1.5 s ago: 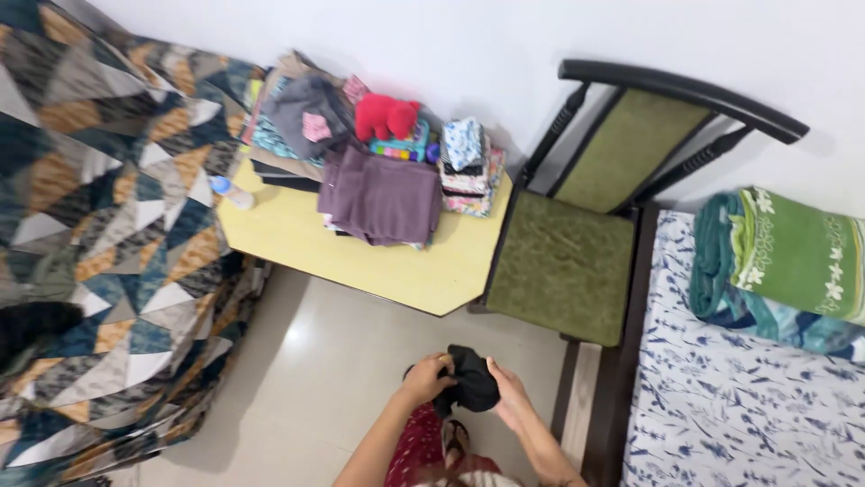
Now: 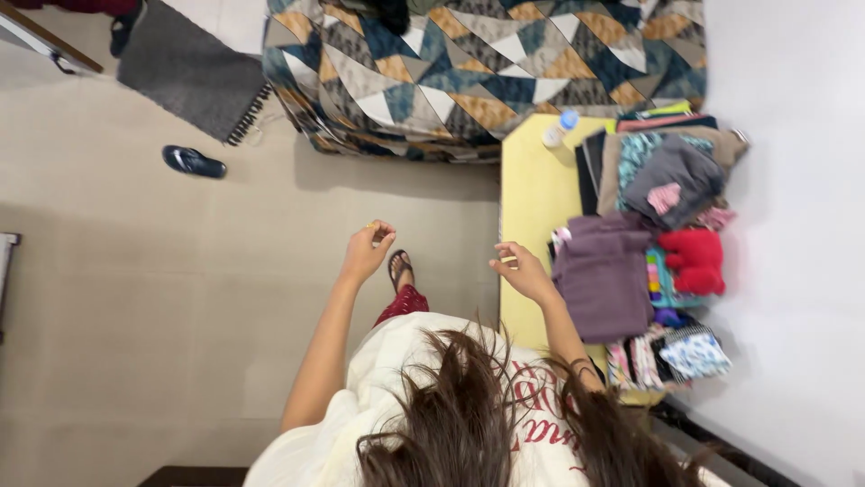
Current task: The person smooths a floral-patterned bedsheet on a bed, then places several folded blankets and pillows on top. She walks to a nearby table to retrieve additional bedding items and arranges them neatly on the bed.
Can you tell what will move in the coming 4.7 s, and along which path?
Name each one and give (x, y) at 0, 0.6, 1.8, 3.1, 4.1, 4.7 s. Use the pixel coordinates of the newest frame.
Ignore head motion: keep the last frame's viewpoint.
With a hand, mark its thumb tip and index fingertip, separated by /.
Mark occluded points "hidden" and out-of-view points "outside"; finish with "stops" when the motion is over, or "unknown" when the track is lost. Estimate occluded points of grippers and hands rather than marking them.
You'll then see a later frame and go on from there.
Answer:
black garment with waistband: (384, 12) (384, 12) (386, 23) outside outside outside
left hand: (392, 235)/(391, 232) (319, 114)/(319, 112) (347, 121)/(324, 106) outside outside outside
right hand: (491, 264)/(497, 249) (435, 118)/(440, 106) (396, 36)/(390, 20) (5, 74)/outside outside outside

